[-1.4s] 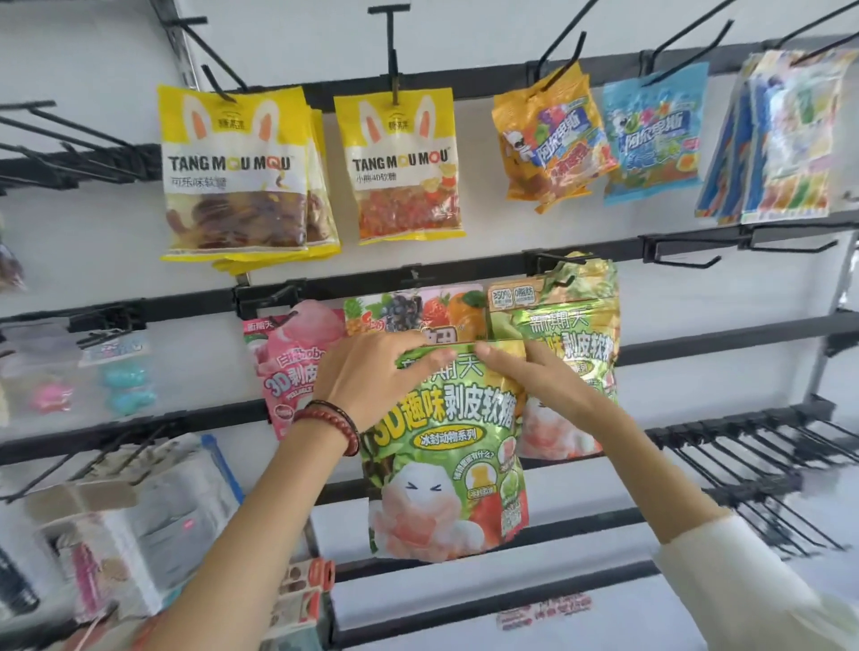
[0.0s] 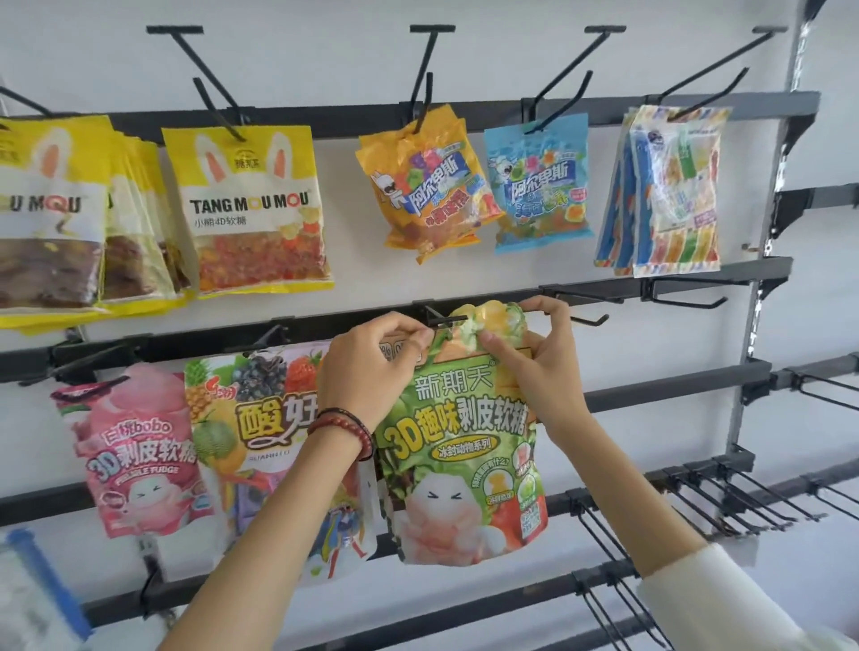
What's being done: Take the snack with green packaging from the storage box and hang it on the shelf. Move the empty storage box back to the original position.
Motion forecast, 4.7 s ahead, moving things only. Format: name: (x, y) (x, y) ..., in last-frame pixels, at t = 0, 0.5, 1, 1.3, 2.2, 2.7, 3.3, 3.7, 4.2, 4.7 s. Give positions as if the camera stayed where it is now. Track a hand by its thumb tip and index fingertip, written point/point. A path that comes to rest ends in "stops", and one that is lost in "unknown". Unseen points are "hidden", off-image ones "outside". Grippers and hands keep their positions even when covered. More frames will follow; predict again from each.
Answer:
green candy pouch: (462, 439) (462, 441) (448, 447) (467, 445) (457, 406) hidden hidden hidden hidden hidden
left hand: (428, 325)/(426, 336) (428, 327)/(426, 338) (411, 331)/(410, 344) (423, 330)/(421, 340) outside outside outside outside outside outside
right hand: (481, 333)/(520, 311) (479, 339)/(519, 317) (471, 347)/(508, 329) (474, 338)/(513, 320) outside outside outside outside outside outside

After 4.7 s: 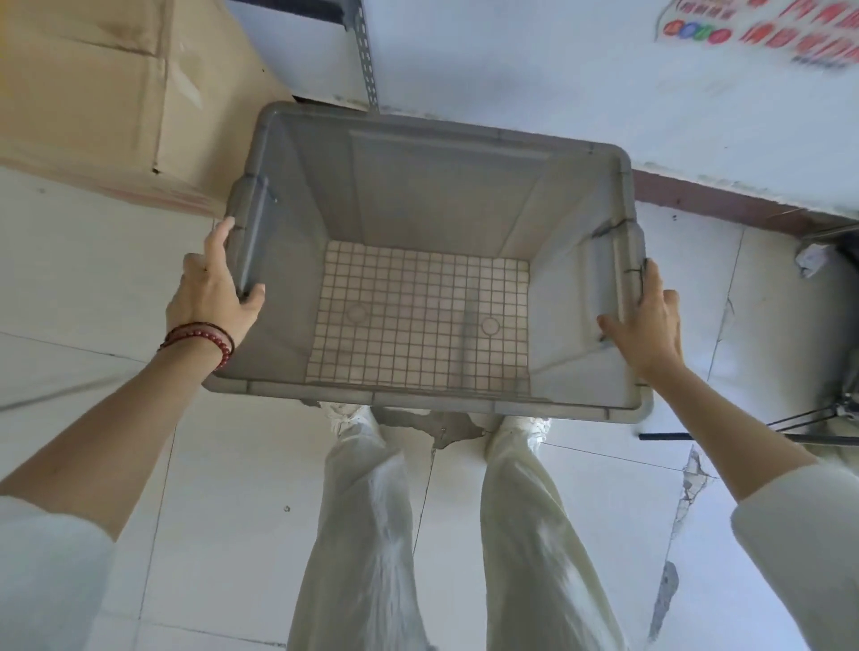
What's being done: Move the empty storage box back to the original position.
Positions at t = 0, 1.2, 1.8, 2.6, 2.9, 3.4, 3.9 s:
gray translucent storage box: (429, 279) outside outside outside outside outside outside

